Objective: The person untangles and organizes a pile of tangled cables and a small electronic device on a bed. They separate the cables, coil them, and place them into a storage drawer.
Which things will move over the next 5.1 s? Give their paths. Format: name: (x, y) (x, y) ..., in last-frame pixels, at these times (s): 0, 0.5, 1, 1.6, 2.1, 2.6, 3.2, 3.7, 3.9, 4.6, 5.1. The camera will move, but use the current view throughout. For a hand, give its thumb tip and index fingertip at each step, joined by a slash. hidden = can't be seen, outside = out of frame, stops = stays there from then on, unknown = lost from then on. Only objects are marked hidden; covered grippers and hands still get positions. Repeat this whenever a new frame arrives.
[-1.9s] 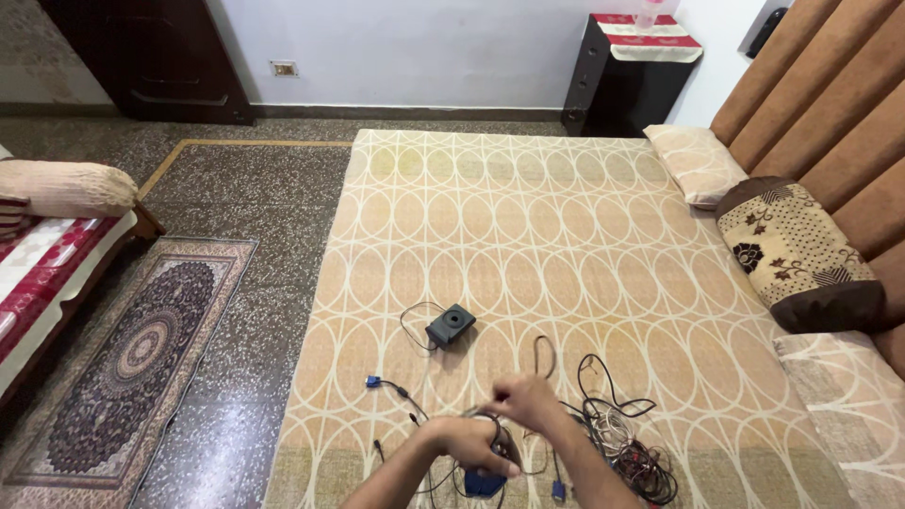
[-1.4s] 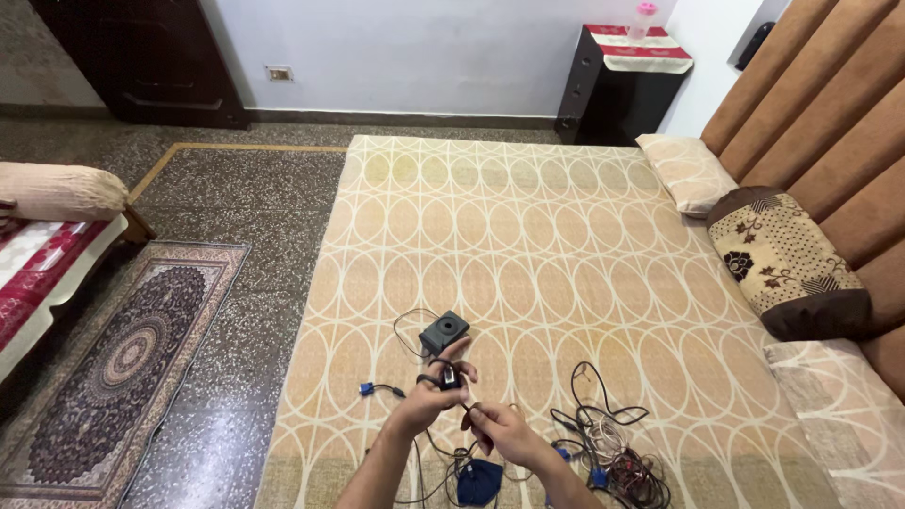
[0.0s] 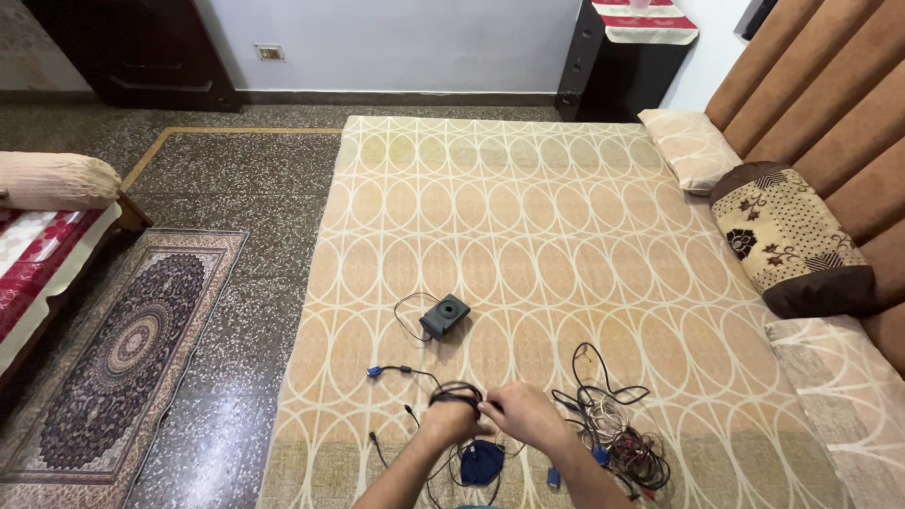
black VGA cable with blue plugs: (454, 396) (453, 380) (463, 400) (438, 363) (443, 387) (442, 371) (464, 423) (448, 384) (446, 383) (467, 395) (507, 399)
left hand: (490, 433)/(476, 417) (444, 359)/(458, 348) (492, 444)/(470, 425) (417, 335)/(453, 305) (476, 445)/(453, 419) (429, 348)/(455, 324) (483, 486)/(459, 479) (483, 419)/(478, 353) (477, 423)/(484, 355) (473, 382)/(482, 369) (525, 388)/(530, 398)
right hand: (481, 408)/(492, 408) (462, 406)/(462, 424) (470, 364)/(487, 361) (461, 400)/(452, 416) (468, 381)/(481, 380) (457, 401)/(457, 404) (482, 396)/(483, 384) (470, 384)/(464, 365) (472, 389)/(465, 369) (469, 423)/(473, 369) (507, 410)/(515, 380)

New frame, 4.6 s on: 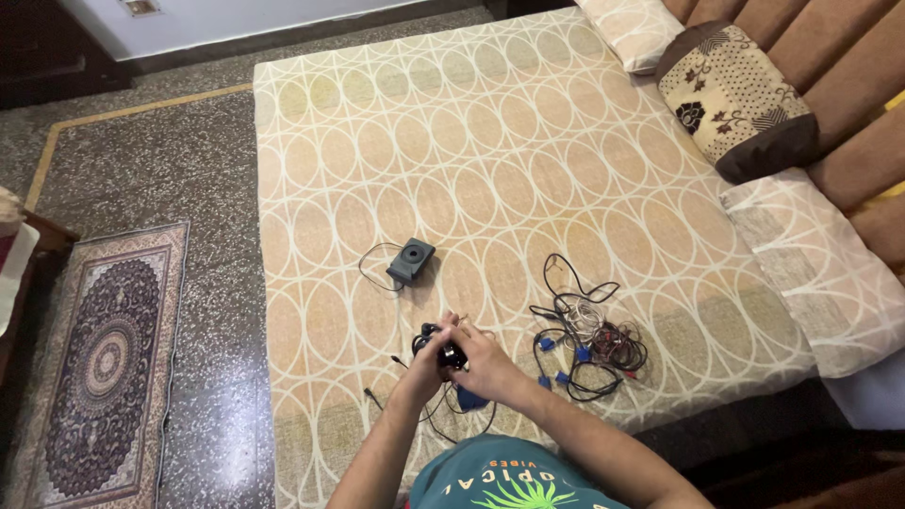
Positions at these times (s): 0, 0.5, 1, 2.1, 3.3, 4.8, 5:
black VGA cable with blue plugs: (440, 348) (481, 340) (570, 321) (624, 334) (610, 327) stops
thin black cable: (431, 420) (431, 420) (431, 420) (431, 420) (421, 400) (390, 292) (411, 310)
left hand: (445, 332)/(453, 316) (498, 323)/(505, 330) (608, 363)/(595, 340) (497, 389)/(501, 393) (427, 408)/(418, 385) (262, 317)/(269, 263) (313, 351)/(342, 304)
right hand: (447, 374)/(440, 323) (484, 348)/(488, 318) (572, 318)/(583, 294) (624, 328)/(640, 313) (538, 392)/(560, 368) (519, 272)/(516, 280) (540, 253)/(539, 258)

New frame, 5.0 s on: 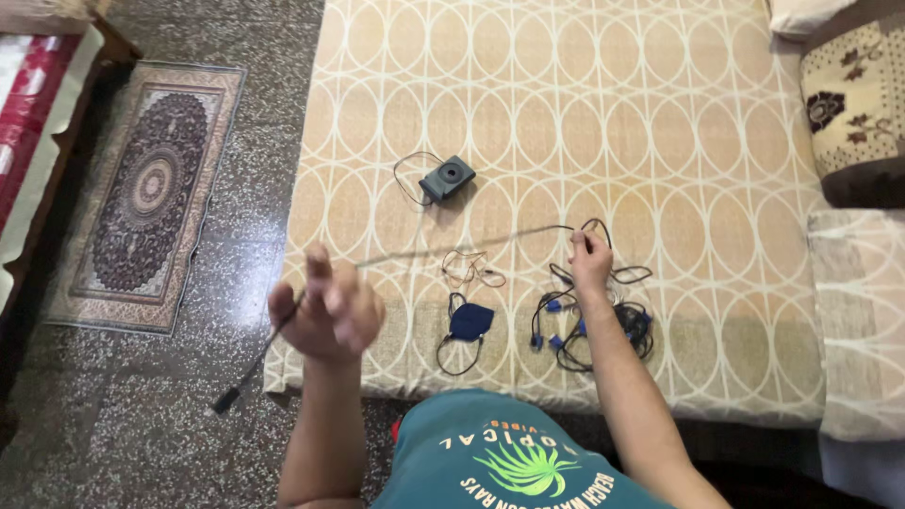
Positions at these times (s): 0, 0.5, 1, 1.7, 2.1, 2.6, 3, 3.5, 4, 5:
thin black cable: (417, 253) (423, 305) (436, 290) (474, 294) (462, 273) (444, 239) (488, 342) (451, 269) (475, 287) (498, 326)
left hand: (275, 287)/(312, 250) (495, 311)/(517, 311) (411, 243)/(437, 238) (467, 264)/(505, 292) (457, 273)/(467, 274) (461, 237)/(443, 182) (504, 333)/(519, 396) (482, 268)/(488, 236) (484, 263)/(512, 283) (516, 305)/(518, 315)
right hand: (576, 232)/(573, 235) (490, 292)/(487, 285) (477, 300)/(474, 311) (478, 276)/(475, 265) (504, 278)/(506, 271) (475, 297)/(475, 296) (491, 297)/(499, 285) (471, 308)/(482, 302) (478, 290)/(481, 258) (502, 331)/(503, 322)

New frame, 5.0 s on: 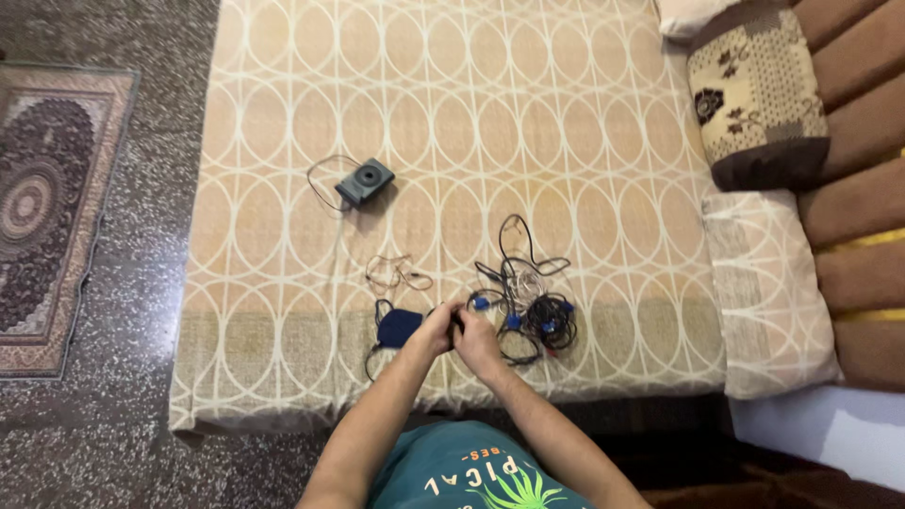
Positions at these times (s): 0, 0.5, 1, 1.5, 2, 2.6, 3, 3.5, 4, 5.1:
black VGA cable with blue plugs: (552, 318) (552, 318) (552, 318) (552, 318) (552, 318) (540, 295) (527, 281) (499, 279) (440, 296) (216, 458)
thin black cable: (450, 320) (466, 315) (459, 308) (432, 304) (437, 290) (449, 327) (446, 321) (470, 296) (422, 309) (229, 433)
RCA cable with red and white plugs: (552, 341) (552, 341) (552, 341) (552, 341) (552, 341) (552, 341) (552, 341) (552, 341) (519, 339) (369, 312)
left hand: (466, 297)/(469, 307) (492, 305)/(500, 322) (486, 299)/(487, 306) (459, 291)/(469, 305) (445, 275)/(450, 279) (461, 318)/(459, 325) (457, 306)/(464, 314) (482, 286)/(489, 291) (425, 307)/(426, 306) (236, 426)/(245, 410)
right hand: (454, 324)/(454, 315) (480, 322)/(483, 322) (471, 311)/(473, 299) (451, 302)/(448, 297) (487, 308)/(499, 295) (522, 305)/(561, 275) (519, 291)/(525, 280) (496, 279)/(502, 270) (494, 333)/(525, 310) (357, 349)/(351, 342)

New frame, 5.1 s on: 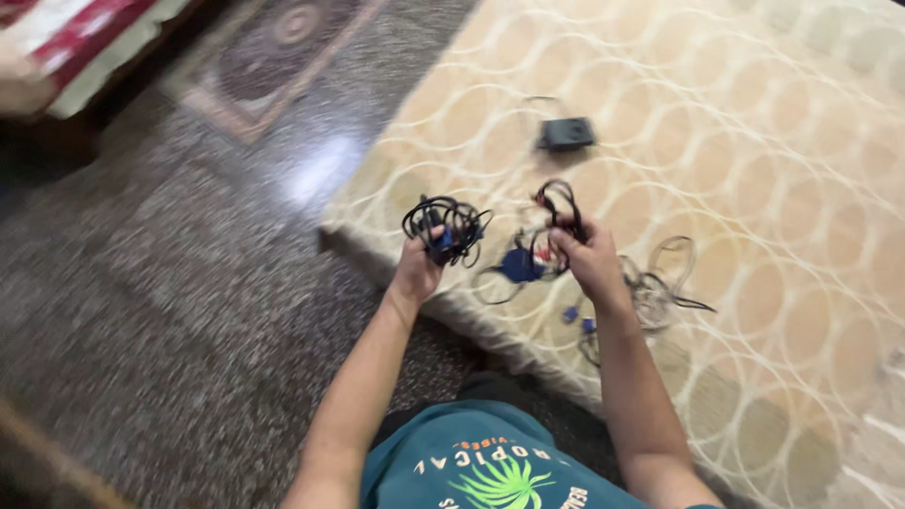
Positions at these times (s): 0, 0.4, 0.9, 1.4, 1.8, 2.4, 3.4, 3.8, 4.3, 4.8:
black VGA cable with blue plugs: (445, 229) (185, 333) outside outside outside outside outside outside outside outside
thin black cable: (431, 230) (182, 336) outside outside outside outside outside outside outside outside
RCA cable with red and white plugs: (556, 223) (260, 246) (135, 466) outside outside outside (1, 435) outside (32, 423) outside
metal storage drawer: hidden hidden (99, 464) (99, 464) (99, 464) (99, 464) (99, 464) (99, 464) (0, 477) outside
left hand: (439, 229)/(449, 224) (194, 327)/(206, 310) (67, 501)/(77, 476) outside outside outside outside outside (0, 460)/outside (39, 413)/(36, 421)
right hand: (556, 233)/(554, 226) (225, 275)/(216, 270) (37, 498)/(8, 507) outside outside outside outside outside outside outside

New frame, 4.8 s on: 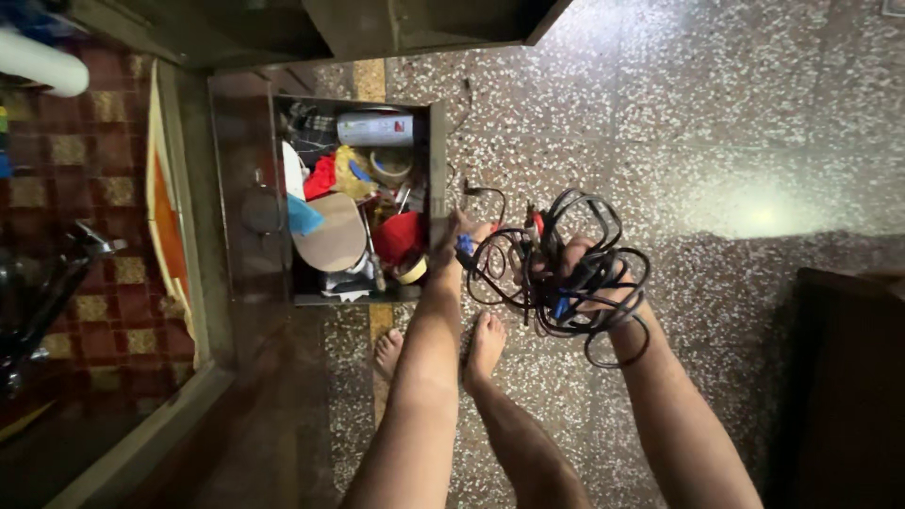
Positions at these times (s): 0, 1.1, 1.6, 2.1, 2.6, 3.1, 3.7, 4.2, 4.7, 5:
black VGA cable with blue plugs: (587, 279) (331, 202) (347, 229) (317, 199) (279, 209) (285, 218) (287, 221) (179, 228) stops
thin black cable: (583, 254) (316, 184) (335, 221) (314, 178) (260, 207) (277, 219) (284, 228) (159, 174) stops
RCA cable with red and white plugs: (527, 254) (341, 234) (351, 234) (377, 204) (422, 198) (507, 175) (601, 187) (401, 223) (382, 213) (415, 236)
metal storage drawer: (362, 201) (138, 210) stops
left hand: (487, 214)/(454, 203) (332, 204)/(341, 193) (351, 203)/(351, 208) (336, 192)/(333, 173) (312, 202)/(324, 197) (286, 221)/(283, 214) (281, 219)/(256, 204) (377, 276)/(381, 203) (386, 244)/(392, 229) (393, 267)/(398, 237)
right hand: (583, 299)/(575, 265) (363, 200)/(368, 197) (379, 205)/(381, 205) (371, 228)/(392, 184) (444, 202)/(448, 188) (517, 181)/(526, 171) (609, 194)/(633, 155) (418, 236)/(417, 215) (402, 262)/(457, 188) (450, 203)/(460, 168)

